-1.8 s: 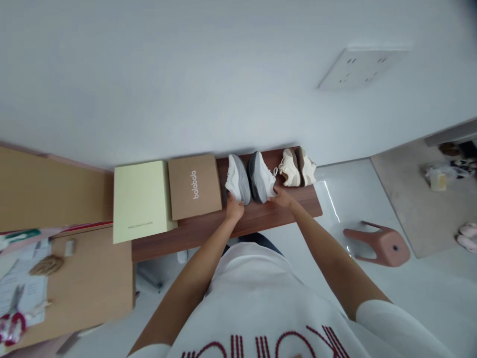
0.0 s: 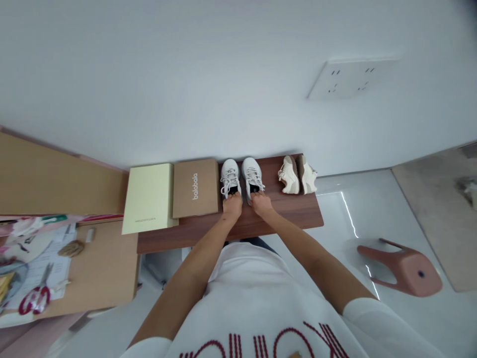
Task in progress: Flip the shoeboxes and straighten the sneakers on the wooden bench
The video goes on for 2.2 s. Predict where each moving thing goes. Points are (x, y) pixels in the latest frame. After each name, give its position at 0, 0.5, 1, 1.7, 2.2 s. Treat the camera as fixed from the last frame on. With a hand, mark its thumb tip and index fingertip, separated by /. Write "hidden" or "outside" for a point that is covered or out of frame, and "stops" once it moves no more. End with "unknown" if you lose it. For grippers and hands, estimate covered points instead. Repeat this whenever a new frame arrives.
small cream sneaker: (307, 174) (307, 174) (306, 174) (303, 165) (299, 167)
left hand: (238, 202)/(238, 200) (252, 196)/(250, 188) (288, 196)/(284, 189) (294, 187)/(292, 184) (290, 187)/(290, 185)
right hand: (250, 202)/(252, 201) (267, 192)/(266, 190) (307, 195)/(309, 187) (302, 186)/(303, 182) (300, 187)/(298, 184)

